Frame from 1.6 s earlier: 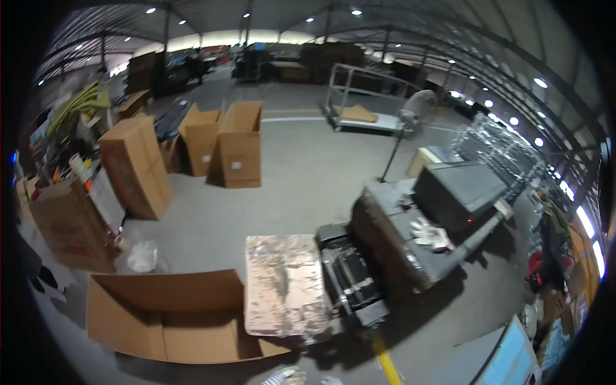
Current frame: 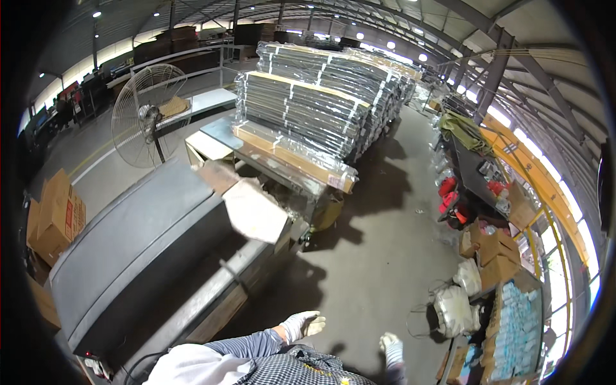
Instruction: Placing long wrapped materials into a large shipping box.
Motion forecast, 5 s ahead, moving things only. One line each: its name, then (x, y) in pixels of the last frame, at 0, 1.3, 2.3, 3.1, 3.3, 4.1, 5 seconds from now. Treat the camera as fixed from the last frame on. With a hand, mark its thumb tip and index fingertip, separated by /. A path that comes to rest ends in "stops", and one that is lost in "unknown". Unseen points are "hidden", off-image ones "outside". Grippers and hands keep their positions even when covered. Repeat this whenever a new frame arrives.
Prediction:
long plastic-wrapped slat bundle: (294, 157) (327, 129) (342, 176) (324, 169) (317, 155) (316, 145) hidden
long plastic-wrapped slat bundle: (306, 89) (306, 89) (306, 89) (306, 89) (306, 89) (314, 114) (321, 160)
left hand: (315, 313)/(321, 315) (355, 180)/(356, 186) (351, 192)/(356, 196) (316, 190)/(316, 192) (290, 200)/(292, 203) (341, 114)/(331, 117) (358, 172)/(360, 180)
right hand: (383, 338)/(384, 333) (369, 176)/(368, 174) (370, 179)/(359, 175) (337, 176)/(326, 169) (325, 148)/(319, 141) (372, 116)/(375, 107) (382, 181)/(379, 172)

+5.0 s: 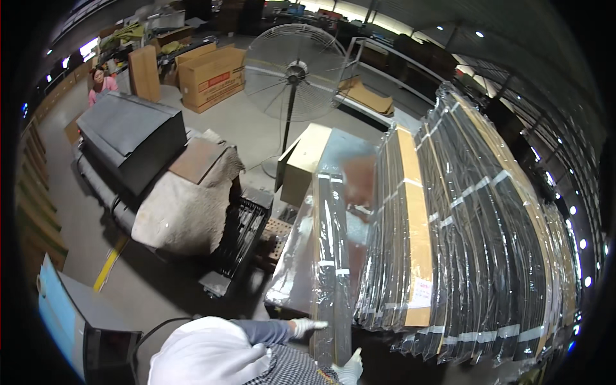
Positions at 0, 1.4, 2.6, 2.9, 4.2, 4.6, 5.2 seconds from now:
long plastic-wrapped slat bundle: (332, 265) (247, 272) (237, 221) hidden hidden hidden hidden
long plastic-wrapped slat bundle: (417, 219) (417, 219) (373, 218) (354, 225) (251, 280) (253, 272) (252, 261)
left hand: (328, 323)/(327, 329) (248, 266)/(257, 277) (354, 266)/(358, 269) (310, 276)/(331, 292) (247, 321)/(236, 321) (249, 270)/(254, 277) (236, 251)/(245, 254)
right hand: (335, 361)/(353, 353) (289, 297)/(292, 279) (391, 304)/(409, 301) (339, 308)/(357, 291) (318, 336)/(324, 322) (298, 309)/(306, 287) (285, 274)/(286, 256)

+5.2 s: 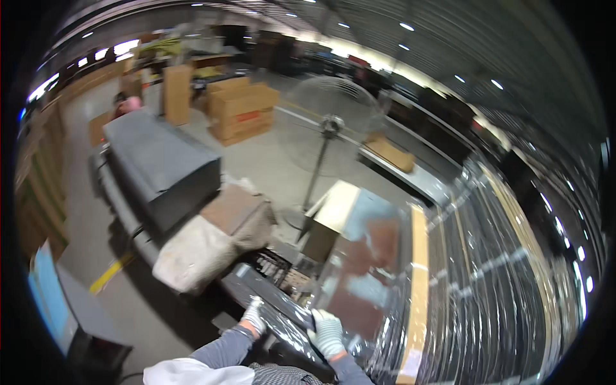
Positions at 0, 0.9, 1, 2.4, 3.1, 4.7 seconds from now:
long plastic-wrapped slat bundle: (277, 313) (270, 284) hidden hidden hidden hidden
long plastic-wrapped slat bundle: (419, 287) (396, 292) (396, 290) (299, 330) (270, 314) (264, 285)
long plastic-wrapped slat bundle: hidden (413, 306) (413, 306) (413, 306) hidden (386, 292)
left hand: (260, 300)/(266, 302) (367, 339)/(365, 340) (357, 335)/(356, 340) outside/(294, 383) (274, 325)/(277, 328) (351, 342)/(348, 342)
right hand: (311, 330)/(315, 314) (388, 363)/(400, 360) (386, 364)/(402, 361) outside (317, 351)/(321, 335) (368, 367)/(376, 365)

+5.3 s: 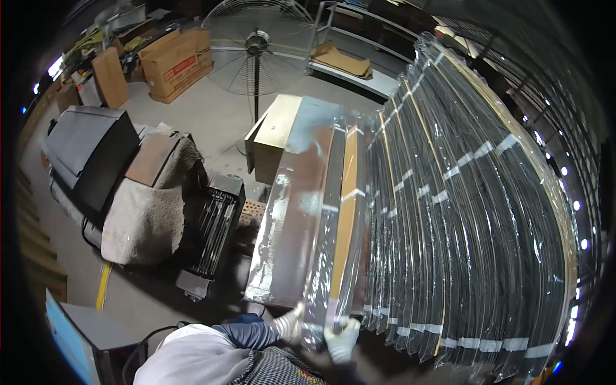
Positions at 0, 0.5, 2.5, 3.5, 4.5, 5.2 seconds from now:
long plastic-wrapped slat bundle: (334, 226) (335, 265) (245, 279) (225, 249) (237, 255) (259, 266)
left hand: (302, 303)/(319, 319) (337, 316)/(332, 313) (264, 288)/(258, 294) (221, 249)/(228, 259) (255, 268)/(263, 273) (267, 278)/(274, 281)
right hand: (326, 329)/(343, 325) (376, 362)/(381, 358) (320, 327)/(322, 309) (266, 286)/(268, 263) (295, 301)/(299, 282) (320, 322)/(326, 304)

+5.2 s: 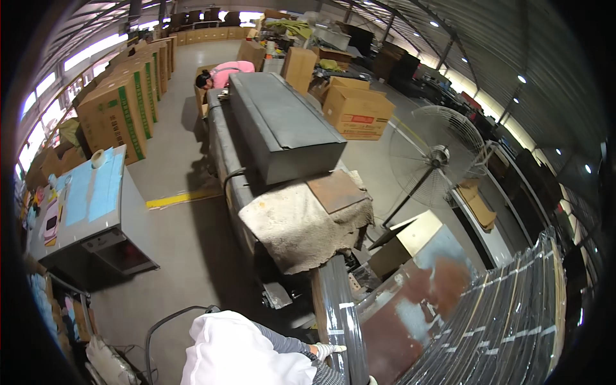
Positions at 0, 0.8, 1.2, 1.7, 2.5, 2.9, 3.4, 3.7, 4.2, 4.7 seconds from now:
long plastic-wrapped slat bundle: (339, 322) (324, 301) (337, 294) hidden hidden hidden hidden hidden hidden hidden
thick stack of plastic-wrapped slats: hidden hidden hidden (535, 368) (510, 346) (428, 310) (413, 323) (417, 320) (413, 315) hidden
left hand: (337, 334)/(334, 339) (327, 315)/(319, 320) (317, 266)/(323, 272) (464, 310)/(475, 290) outside/(521, 376) (404, 314)/(396, 305) (388, 332)/(388, 319) (375, 311)/(371, 308) (353, 276)/(354, 273) (195, 278)/(201, 279)
right hand: outside/(367, 378) (345, 359)/(360, 347) (359, 308)/(369, 297) outside unknown

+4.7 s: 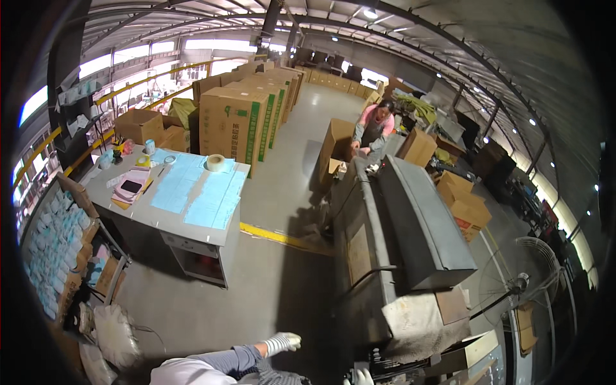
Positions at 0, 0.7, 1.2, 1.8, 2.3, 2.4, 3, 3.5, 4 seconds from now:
large cardboard box with green print: (231, 127) (231, 127) (231, 127) (231, 127) (231, 124) (231, 122) (273, 132) (313, 147) (333, 140)
left hand: (301, 338)/(302, 338) (242, 186)/(246, 186) (183, 163)/(183, 165) (214, 123)/(214, 122) (204, 131)/(203, 133) (203, 127)/(203, 128) (236, 101)/(240, 107) (288, 100)/(286, 102) (315, 85)/(316, 89)
right hand: (350, 380)/(363, 371) (303, 269)/(308, 263) (270, 172)/(271, 166) (282, 130)/(284, 126) (254, 103)/(256, 99) (255, 108)/(258, 104) (312, 139)/(310, 141) (338, 166)/(335, 170) (309, 173)/(305, 176)

